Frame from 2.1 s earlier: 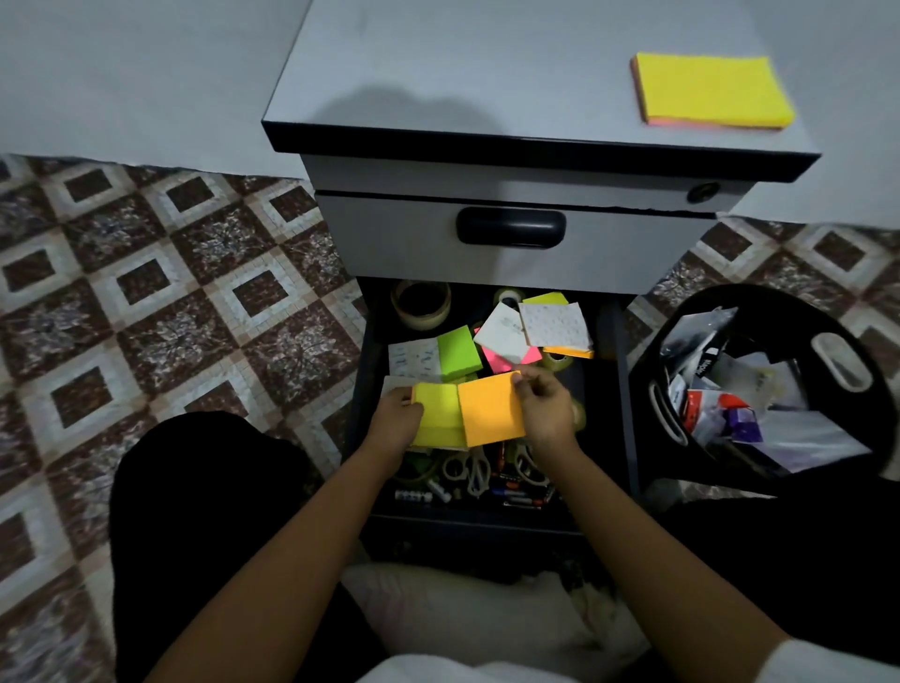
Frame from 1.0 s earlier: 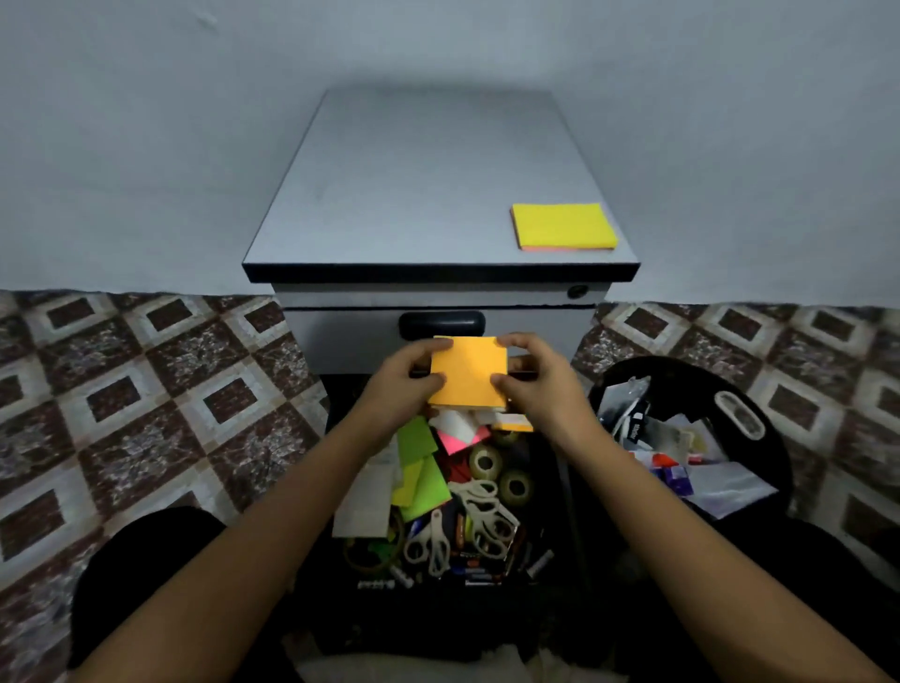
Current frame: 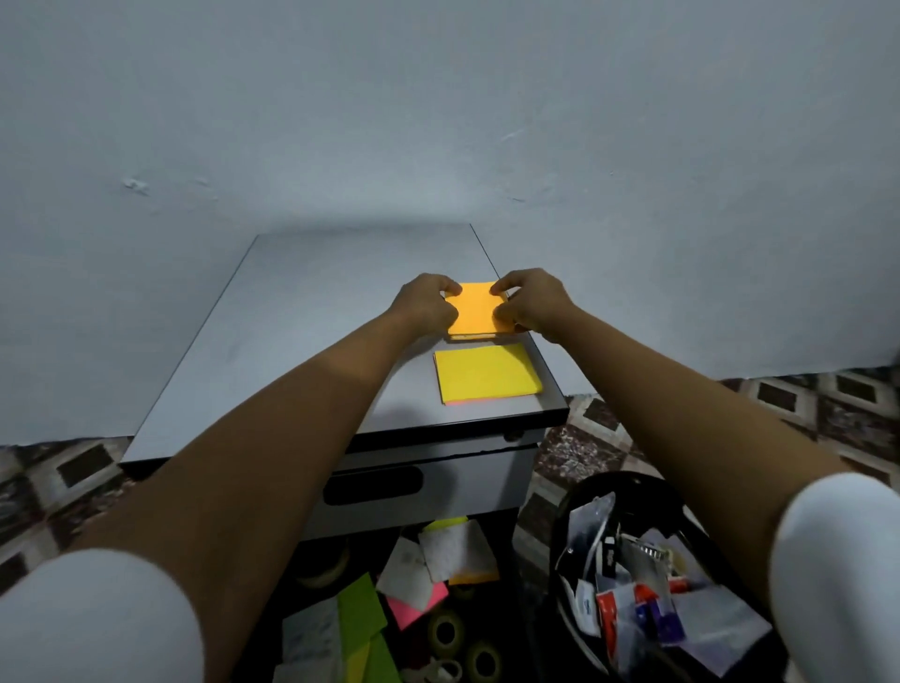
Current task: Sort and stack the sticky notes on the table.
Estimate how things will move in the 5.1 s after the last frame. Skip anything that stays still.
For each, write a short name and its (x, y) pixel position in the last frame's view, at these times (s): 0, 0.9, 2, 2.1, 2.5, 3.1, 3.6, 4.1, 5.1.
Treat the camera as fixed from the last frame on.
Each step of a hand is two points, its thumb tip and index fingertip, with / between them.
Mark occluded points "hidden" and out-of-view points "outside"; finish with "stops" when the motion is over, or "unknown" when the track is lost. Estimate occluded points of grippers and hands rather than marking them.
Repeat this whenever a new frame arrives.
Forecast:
orange sticky note pad: (478, 308) (478, 330) stops
green and pink sticky note pad: (381, 663) (381, 663) (381, 663) (381, 663) (384, 682) outside outside (429, 658) (424, 681)
small yellow sticky note pad: (356, 665) (356, 665) (356, 665) (356, 665) (356, 665) (355, 662) (360, 670) (365, 682) (368, 670)
left hand: (450, 316)/(456, 287) (424, 372)/(431, 350) outside/(331, 681) outside/(335, 676) outside/(342, 669) outside/(340, 670) (329, 677)/(328, 679) outside/(355, 651) (372, 679)/(372, 681)
right hand: (498, 316)/(493, 292) (473, 365)/(467, 350) outside/(386, 671) (371, 680)/(390, 670) (389, 677)/(394, 674) (440, 673)/(450, 660) outside/(453, 653) (443, 672)/(447, 647) (436, 677)/(431, 671)

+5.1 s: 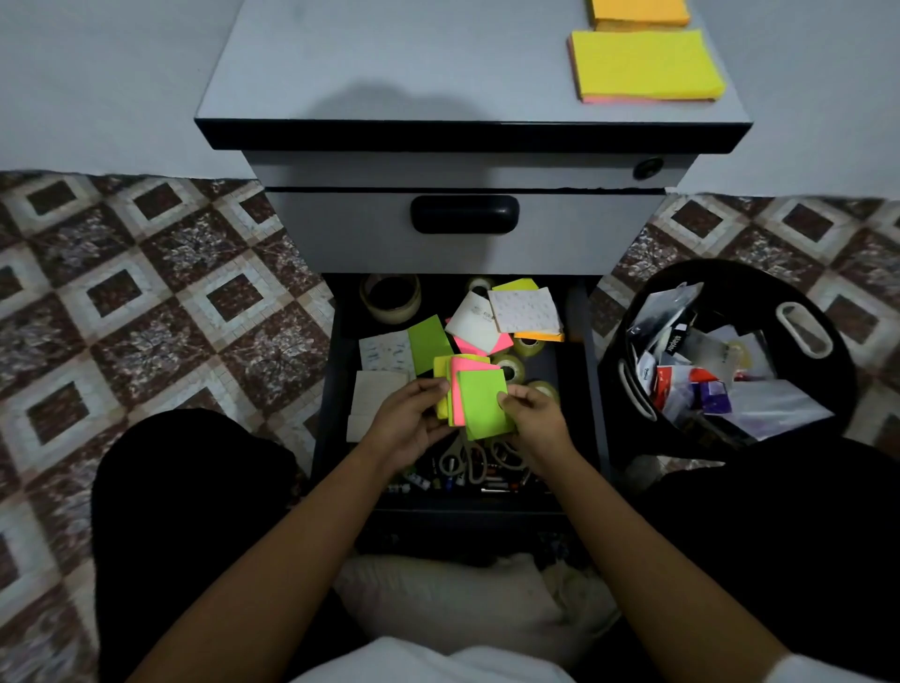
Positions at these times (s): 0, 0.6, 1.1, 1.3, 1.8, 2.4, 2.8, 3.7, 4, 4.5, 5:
green and pink sticky note pad: (484, 403) (487, 403) (470, 399) (474, 395) (535, 267) outside outside outside outside stops
left hand: (448, 387)/(449, 387) (428, 386)/(415, 363) (451, 383)/(446, 363) (456, 387)/(458, 363) (491, 261)/(500, 217) outside outside (623, 19)/outside outside (534, 167)/(532, 105) (437, 373)/(432, 352)
right hand: (499, 398)/(495, 394) (503, 394)/(508, 401) (487, 400)/(492, 380) (495, 396)/(495, 368) (564, 270)/(577, 216) outside outside (635, 29)/outside outside (584, 149)/(574, 100) (487, 392)/(486, 371)

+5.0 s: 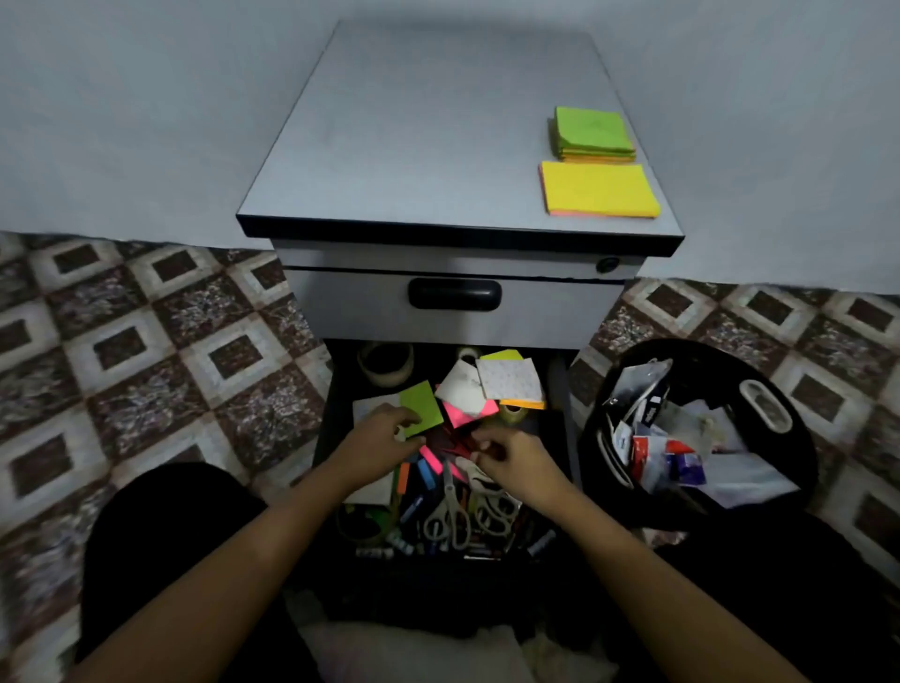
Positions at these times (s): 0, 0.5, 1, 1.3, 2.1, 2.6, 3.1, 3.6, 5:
green sticky note pad: (419, 407) (427, 406) (430, 423) (433, 429) (434, 449) hidden hidden hidden hidden
pink sticky note pad with white logo backing: (464, 391) (464, 391) (460, 388) (460, 389) (467, 420) (467, 437) (455, 450) (490, 400) (593, 120)
left hand: (425, 435)/(421, 415) (425, 426)/(418, 381) (426, 446)/(413, 392) (436, 453)/(418, 404) (427, 423)/(439, 415) (416, 435)/(427, 430) (439, 427)/(441, 428) (460, 407)/(459, 349) (564, 120)/(564, 116)
right hand: (471, 455)/(471, 435) (473, 412)/(485, 422) (461, 400)/(504, 402) (466, 403)/(484, 404) (483, 429)/(483, 427) (490, 441)/(495, 444) (477, 450)/(475, 461) (512, 402)/(516, 369) (619, 112)/(629, 106)

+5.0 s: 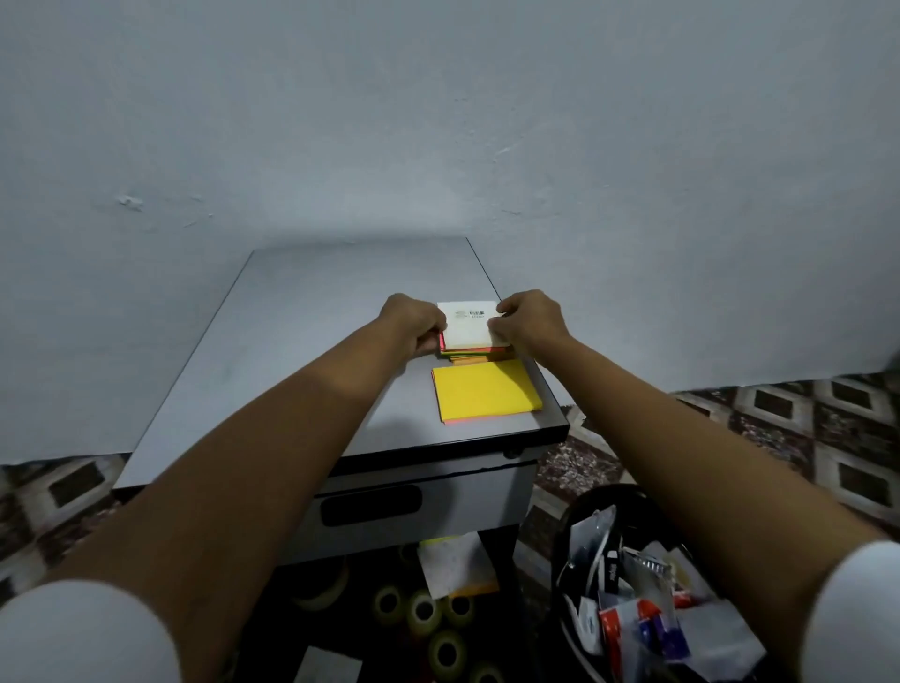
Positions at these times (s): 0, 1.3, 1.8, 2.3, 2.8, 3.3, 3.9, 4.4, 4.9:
white patterned note pad: (456, 565) (456, 565) (456, 565) (446, 562) (430, 642) (442, 650) outside outside outside
white and green note pad with blue print: (329, 667) (329, 667) (329, 667) (329, 667) (329, 667) (329, 667) (329, 667) (329, 667) outside
left hand: (445, 331)/(445, 327) (393, 476)/(409, 472) (341, 682)/(346, 659) outside/(309, 662) outside/(312, 648) outside outside/(339, 680) outside outside
right hand: (490, 317)/(499, 307) (474, 490)/(467, 462) (453, 647)/(452, 614) (441, 567)/(452, 540) (445, 654)/(471, 603) (473, 641)/(476, 638) outside/(441, 682) outside outside

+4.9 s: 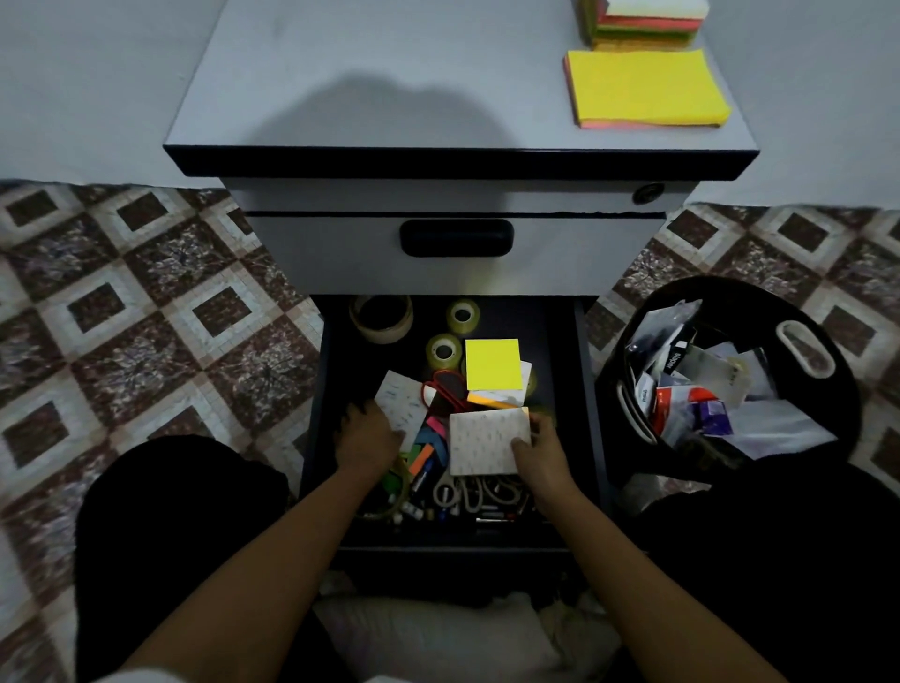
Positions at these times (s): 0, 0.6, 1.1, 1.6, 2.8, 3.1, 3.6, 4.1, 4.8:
white patterned note pad: (489, 441) (483, 414) (469, 397) (485, 373) (645, 73) (647, 71) (658, 63) stops
white and green note pad with blue print: (401, 406) (399, 385) (413, 433) (464, 424) (611, 119) (621, 120) (624, 114) stops
left hand: (403, 430)/(363, 398) (388, 375)/(383, 371) (402, 370)/(442, 377) (442, 375)/(432, 336) (610, 69)/(581, 18) (592, 123)/(580, 40) (603, 115)/(592, 40) (495, 327)/(491, 291) (472, 373)/(468, 382)
right hand: (517, 438)/(521, 418) (515, 409)/(512, 381) (502, 392)/(493, 365) (521, 387)/(519, 339) (705, 74)/(727, 30) (684, 132)/(699, 59) (690, 120)/(711, 47) (557, 344)/(561, 303) (527, 373)/(532, 387)

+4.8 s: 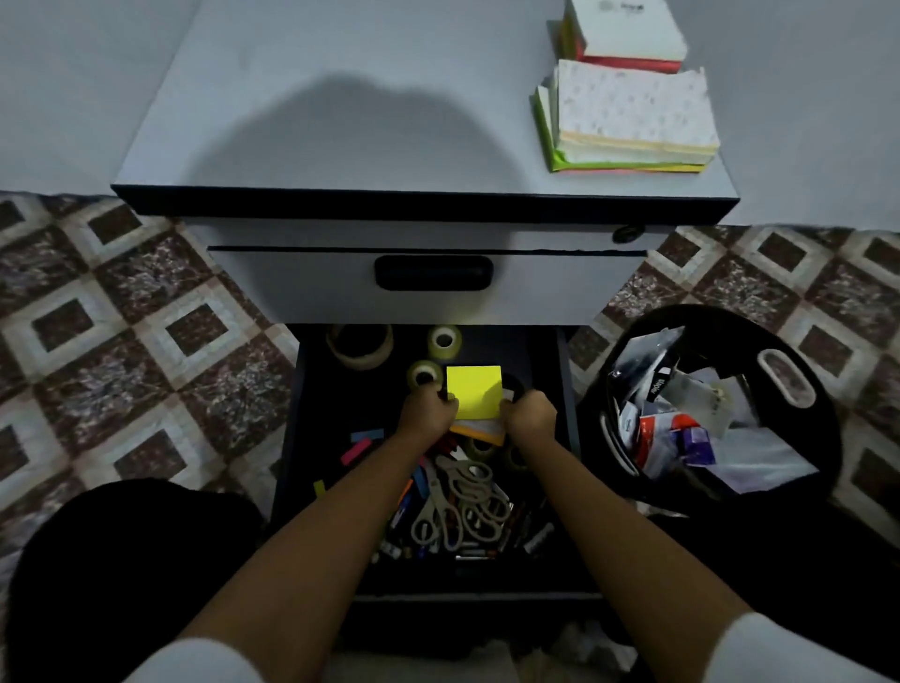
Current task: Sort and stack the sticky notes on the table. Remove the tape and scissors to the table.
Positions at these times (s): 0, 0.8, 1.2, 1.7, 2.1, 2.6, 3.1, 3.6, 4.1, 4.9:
yellow and orange sticky note stack: (474, 394) (479, 393) (485, 391) (557, 304) outside outside outside (629, 17) stops
large brown tape roll: (360, 345) (360, 345) (360, 345) (360, 345) (360, 345) (360, 345) (360, 345) (360, 345) (360, 345) (371, 380)
left hand: (453, 402)/(449, 412) (449, 400)/(453, 414) (463, 399)/(488, 399) (491, 313)/(512, 284) (575, 4)/outside outside outside (490, 277)/(498, 244) (383, 404)/(373, 386) (378, 413)/(384, 390)
right hand: (509, 402)/(514, 416) (502, 401)/(499, 391) (509, 410)/(500, 401) (606, 323)/(603, 311) (722, 20)/outside (686, 6)/(685, 1) outside (567, 282)/(567, 222) (478, 445)/(477, 420) (444, 435)/(448, 420)

